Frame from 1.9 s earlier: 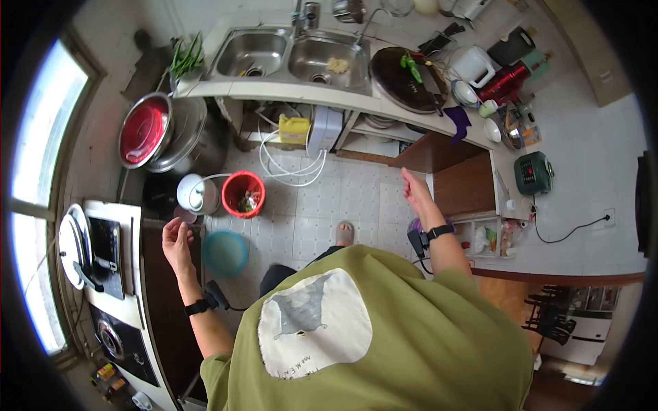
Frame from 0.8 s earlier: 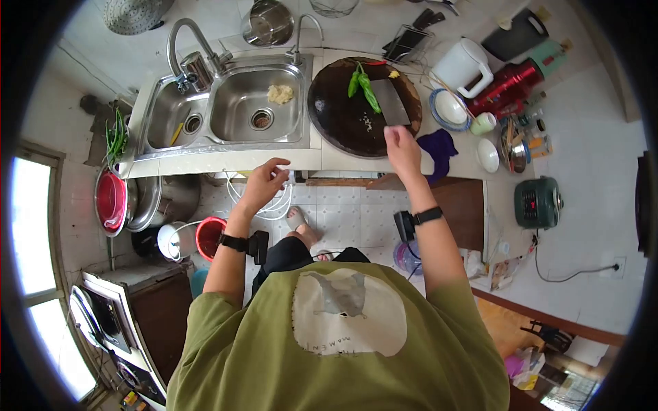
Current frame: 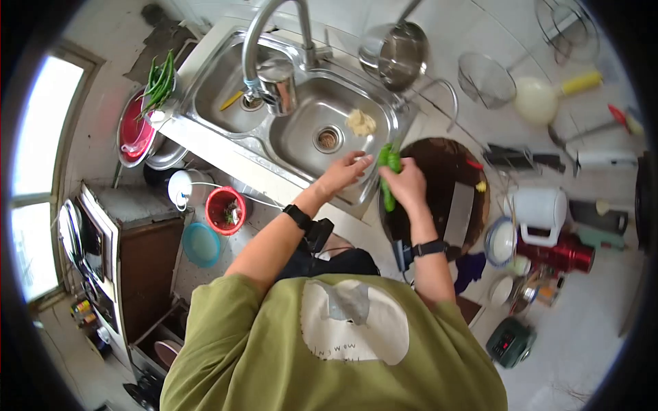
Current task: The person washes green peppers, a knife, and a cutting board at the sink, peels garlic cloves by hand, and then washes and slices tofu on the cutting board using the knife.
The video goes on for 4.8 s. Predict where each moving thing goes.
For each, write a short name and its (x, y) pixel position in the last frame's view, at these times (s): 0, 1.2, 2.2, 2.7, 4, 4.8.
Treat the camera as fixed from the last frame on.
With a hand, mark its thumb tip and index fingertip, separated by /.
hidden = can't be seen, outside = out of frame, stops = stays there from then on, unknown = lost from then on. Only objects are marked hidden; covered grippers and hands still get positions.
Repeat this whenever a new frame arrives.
pair of green peppers: (389, 167) (273, 126) (270, 126) (262, 137) (264, 137) (266, 131)
left hand: (368, 159)/(366, 156) (270, 111)/(277, 110) (265, 97)/(277, 108) (253, 115)/(264, 119) (268, 127)/(272, 122) (267, 116)/(272, 109)
right hand: (383, 168)/(398, 165) (313, 37)/(313, 31) (275, 93)/(272, 94) (262, 106)/(266, 110) (275, 119)/(280, 118) (298, 122)/(300, 122)

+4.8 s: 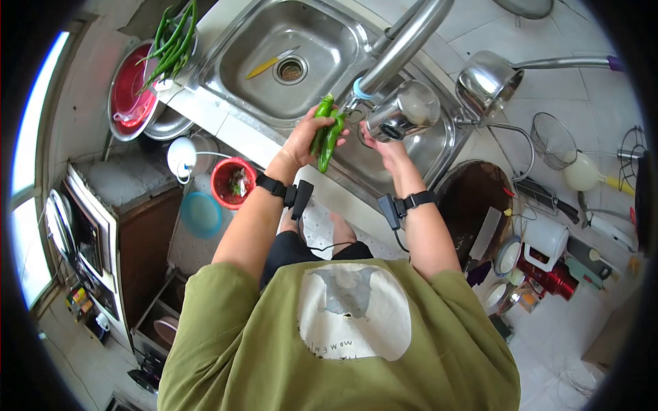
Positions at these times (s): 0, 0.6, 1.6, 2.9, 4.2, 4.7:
pair of green peppers: (328, 132) (333, 143) (447, 206) (439, 217) (434, 213) (386, 145)
black-handled cleaver: (484, 236) (484, 236) (483, 235) (461, 207) (459, 197) (443, 199)
left hand: (337, 116)/(340, 106) (348, 115)/(350, 111) (453, 209)/(449, 203) (448, 214)/(439, 217) (440, 210)/(430, 212) (395, 145)/(396, 136)
right hand: (363, 123)/(363, 121) (425, 120)/(414, 121) (470, 262)/(467, 260) (456, 243)/(461, 239) (459, 233)/(462, 228) (439, 234)/(444, 230)

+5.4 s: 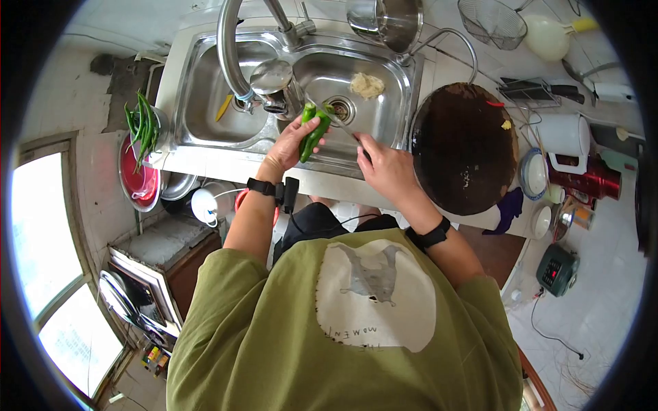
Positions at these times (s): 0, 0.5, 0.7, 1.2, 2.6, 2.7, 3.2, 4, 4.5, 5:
pair of green peppers: (314, 129) (320, 144) (308, 132) (312, 130) (286, 124) (286, 127) (287, 129) (300, 84) (298, 98) (297, 100)
black-handled cleaver: (334, 120) (328, 121) (355, 113) (324, 113) (343, 120) (337, 113) (328, 114) (321, 120) stops
small red chili: (496, 104) (496, 104) (496, 104) (496, 104) (496, 104) (496, 104) (496, 104) (496, 104) (497, 114) (498, 128)
small yellow ginger piece: (506, 124) (506, 124) (506, 124) (506, 124) (506, 124) (506, 124) (506, 124) (506, 124) (505, 125) (497, 140)
left hand: (315, 120)/(322, 119) (328, 128)/(333, 129) (310, 123)/(318, 125) (323, 129)/(322, 116) (278, 89)/(289, 89) (285, 96)/(294, 98) (289, 108)/(292, 102) (307, 90)/(305, 84) (301, 95)/(300, 90) (302, 96)/(303, 89)
right hand: (361, 151)/(361, 138) (366, 155)/(363, 134) (388, 147)/(388, 139) (351, 143)/(348, 127) (339, 139)/(346, 133) (333, 124)/(338, 126) (272, 101)/(289, 99) (520, 147)/(519, 141) (508, 128)/(505, 111) (502, 128)/(505, 123)

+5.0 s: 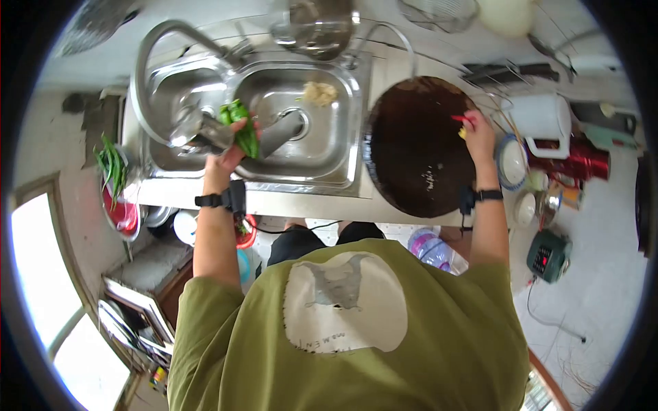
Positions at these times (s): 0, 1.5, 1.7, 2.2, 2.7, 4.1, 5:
pair of green peppers: (240, 125) (218, 159) (222, 163) (220, 164) (216, 166) (209, 114) (209, 114)
black-handled cleaver: (279, 135) (279, 135) (279, 135) (279, 135) (280, 127) (265, 131) (276, 148)
beige dish scrubber: (319, 94) (319, 94) (319, 94) (319, 94) (319, 94) (319, 94) (268, 127)
small yellow ginger piece: (463, 133) hidden hidden (428, 146) stops
curved steel faucet with filter: (140, 62) (166, 44) (173, 57) stops
left hand: (243, 122)/(246, 112) (193, 163)/(198, 153) (195, 166)/(201, 155) (194, 166)/(198, 156) (194, 169)/(197, 158) (251, 150)/(258, 149) (252, 174)/(256, 166)
right hand: (466, 120)/(468, 114) (219, 48)/(202, 95) (225, 51)/(220, 40) (237, 141)/(249, 141) (272, 154)/(276, 140) (286, 119)/(287, 127) (254, 127)/(250, 124)

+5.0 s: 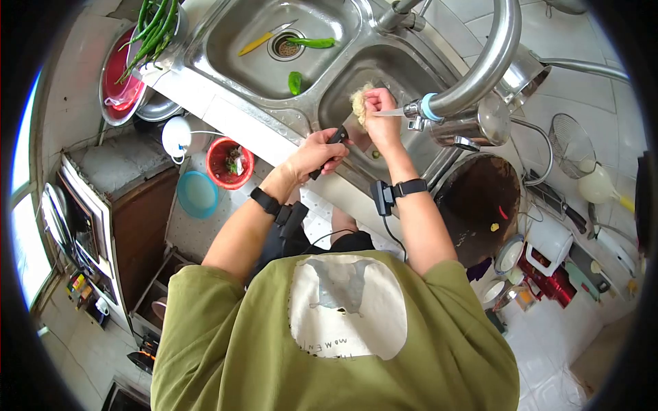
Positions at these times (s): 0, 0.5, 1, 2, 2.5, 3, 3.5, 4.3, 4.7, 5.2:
black-handled cleaver: (357, 128) (368, 115) (357, 135) (380, 115) (384, 122) (383, 121) (360, 113) (292, 61) (290, 38) (290, 38)
round dark wooden cutting board: (477, 208) (477, 208) (477, 208) (477, 208) (477, 208) (477, 208) (467, 217) (423, 214) (427, 215) (435, 217)
beige dish scrubber: (361, 103) (407, 97) (350, 115) (410, 96) (410, 96) (410, 96) (410, 96) hidden hidden hidden
small red chili: (503, 213) (503, 213) (503, 213) (503, 213) (496, 227) (489, 261) stops
small yellow ginger piece: (495, 226) (495, 226) (495, 226) (501, 232) (497, 238) hidden hidden (484, 258) stops
left hand: (346, 152)/(351, 145) (343, 150)/(350, 147) (340, 158)/(341, 147) (376, 149)/(368, 136) (380, 169)/(372, 159) (392, 173)/(382, 173) (371, 170)/(359, 158) (276, 100)/(269, 87) (357, 117)/(362, 100) (385, 109)/(386, 107)
right hand: (367, 101)/(366, 95) (407, 107)/(412, 98) (373, 115)/(367, 112) (497, 234)/(497, 228) (504, 232)/(506, 233) (493, 268)/(491, 269) (506, 242)/(497, 242) (438, 276)/(423, 263) (442, 277)/(428, 264) (454, 275)/(441, 263)

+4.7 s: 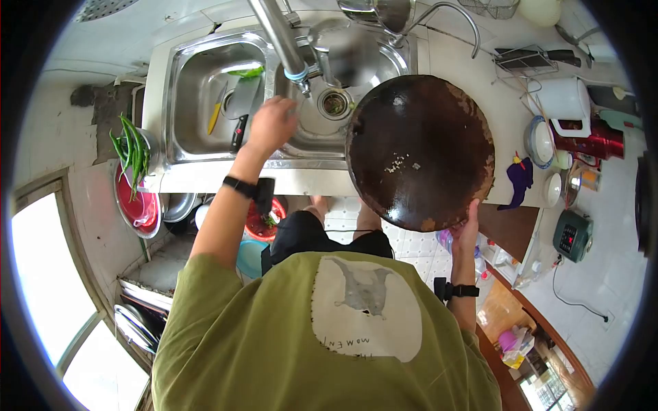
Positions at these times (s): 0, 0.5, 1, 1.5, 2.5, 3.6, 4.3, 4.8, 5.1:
round dark wooden cutting board: (419, 153) (421, 149) (351, 121) (344, 124) (349, 125) (358, 122) (361, 122) (357, 120) (366, 121)
beige dish scrubber: hidden hidden (299, 101) (342, 121) (283, 109) (305, 100) (302, 92) (424, 98) (301, 69)
left hand: (296, 117)/(292, 103) (320, 96)/(323, 94) (278, 97)/(288, 90) (368, 156)/(380, 125) (315, 122)/(315, 98) (292, 75)/(315, 71) (317, 99)/(309, 83) (431, 128)/(444, 110) (328, 79)/(325, 67)
right hand: (477, 201)/(461, 199) (480, 190)/(467, 188) (388, 165)/(389, 182) (386, 163)/(384, 175) (387, 166)/(382, 173) (403, 175)/(385, 180) stops

